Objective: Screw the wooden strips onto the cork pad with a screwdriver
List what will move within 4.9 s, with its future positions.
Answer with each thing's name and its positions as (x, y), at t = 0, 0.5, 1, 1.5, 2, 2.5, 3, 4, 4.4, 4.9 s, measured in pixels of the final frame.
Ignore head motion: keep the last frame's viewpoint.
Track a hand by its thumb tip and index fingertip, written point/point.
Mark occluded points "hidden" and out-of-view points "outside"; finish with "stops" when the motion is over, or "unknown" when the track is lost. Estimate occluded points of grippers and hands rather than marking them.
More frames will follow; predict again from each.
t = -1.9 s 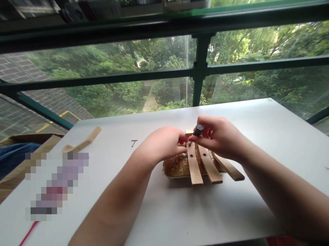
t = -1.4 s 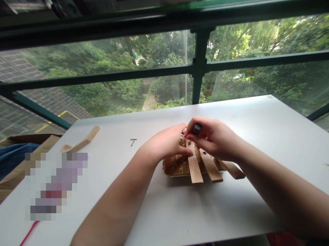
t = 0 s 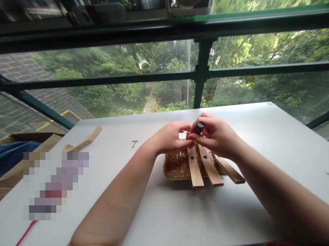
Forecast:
small black-handled screwdriver: (198, 129) (198, 131) (196, 134) (195, 135) (196, 134) (196, 133) (197, 133) (194, 132) (192, 137) (192, 136)
left hand: (194, 142)/(196, 135) (197, 142)/(194, 141) (197, 143)/(196, 143) (200, 144)/(194, 139) (198, 144)/(196, 139) (199, 143)/(198, 139) (201, 145)/(194, 139) (199, 145)/(194, 138) (199, 148)/(194, 140) (193, 142)/(197, 140)
right hand: (192, 137)/(196, 136) (192, 138)/(191, 132) (200, 131)/(200, 129) (199, 137)/(198, 136) (203, 137)/(201, 136) (204, 133)/(202, 132) (201, 136)/(205, 135) (200, 136)/(204, 135) (201, 142)/(201, 140) (200, 138)/(196, 136)

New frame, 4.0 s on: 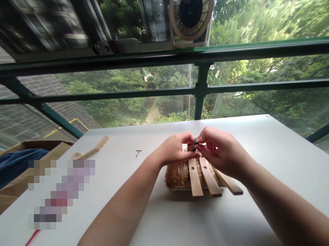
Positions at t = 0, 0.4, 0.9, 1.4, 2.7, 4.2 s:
small black-handled screwdriver: (194, 144) (192, 148) (192, 147) (193, 147) (197, 150) (198, 151)
left hand: (199, 156)/(195, 149) (199, 158)/(194, 151) (193, 153)/(198, 151) (193, 152)/(201, 151) (190, 145)/(196, 145) (198, 157)/(198, 155)
right hand: (200, 147)/(203, 147) (200, 153)/(201, 151) (200, 150)/(195, 148) (200, 149)/(191, 145) (200, 153)/(205, 154) (206, 151)/(199, 148)

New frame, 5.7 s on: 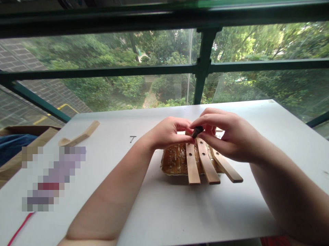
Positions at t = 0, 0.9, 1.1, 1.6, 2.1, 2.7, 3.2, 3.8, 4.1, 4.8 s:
small black-handled screwdriver: (197, 132) (200, 127) (199, 127) (200, 125) (199, 126) (199, 133) (193, 135) (194, 129) (195, 132) (196, 128)
right hand: (204, 136)/(195, 133) (196, 132)/(212, 131) (195, 132)/(210, 131) (196, 129)/(211, 128) (195, 130)/(210, 129) (206, 133)/(201, 133) (195, 138)/(197, 137) (200, 134)/(195, 126) (207, 133)/(198, 130) (198, 132)/(202, 130)

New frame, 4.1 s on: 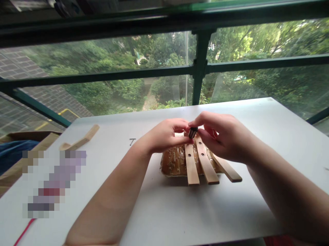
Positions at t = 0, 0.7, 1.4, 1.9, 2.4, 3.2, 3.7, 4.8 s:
left hand: (194, 141)/(192, 139) (194, 141)/(195, 139) (194, 139)/(191, 133) (197, 141)/(193, 134) (200, 137)/(190, 130) (201, 139)/(190, 127) (194, 136)/(197, 128) (196, 139)/(195, 129)
right hand: (204, 134)/(195, 131) (196, 133)/(200, 130) (201, 131)/(194, 124) (200, 131)/(197, 131) (199, 129)/(201, 132) (210, 134)/(197, 133) (211, 133)/(199, 133) (207, 133)/(200, 135)

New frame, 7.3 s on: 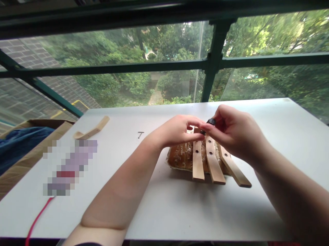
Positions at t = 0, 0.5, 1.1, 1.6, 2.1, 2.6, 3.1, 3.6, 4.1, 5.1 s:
left hand: (205, 138)/(207, 137) (205, 137)/(203, 135) (203, 137)/(201, 135) (207, 139)/(207, 128) (212, 140)/(204, 131) (206, 136)/(204, 131) (203, 135)/(206, 129) (208, 137)/(202, 130) (203, 136)/(202, 132) (207, 137)/(202, 129)
right hand: (204, 126)/(219, 127) (208, 128)/(210, 123) (207, 131)/(199, 121) (212, 128)/(198, 123) (210, 127)/(205, 121) (211, 129)/(205, 119) (214, 128)/(203, 123) (209, 128)/(207, 121) (209, 131)/(201, 122) (206, 130)/(206, 120)

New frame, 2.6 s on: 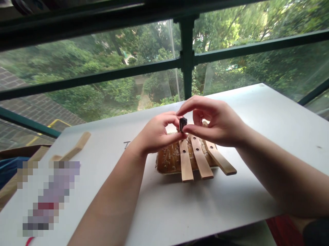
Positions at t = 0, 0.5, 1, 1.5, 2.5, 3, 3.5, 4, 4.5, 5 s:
left hand: (188, 135)/(186, 130) (185, 135)/(188, 128) (190, 135)/(184, 129) (185, 136)/(185, 131) (190, 135)/(185, 128) (184, 136)/(185, 128) (187, 136)/(187, 127) (188, 134)/(186, 128) (184, 135)/(187, 131) (189, 135)/(188, 123)
right hand: (187, 128)/(180, 119) (191, 127)/(178, 124) (186, 127)/(183, 120) (186, 130)/(177, 123) (184, 129)/(182, 119) (188, 131)/(177, 121) (184, 130)/(187, 118) (185, 125)/(179, 120) (188, 128)/(178, 125) (186, 123)/(185, 119)

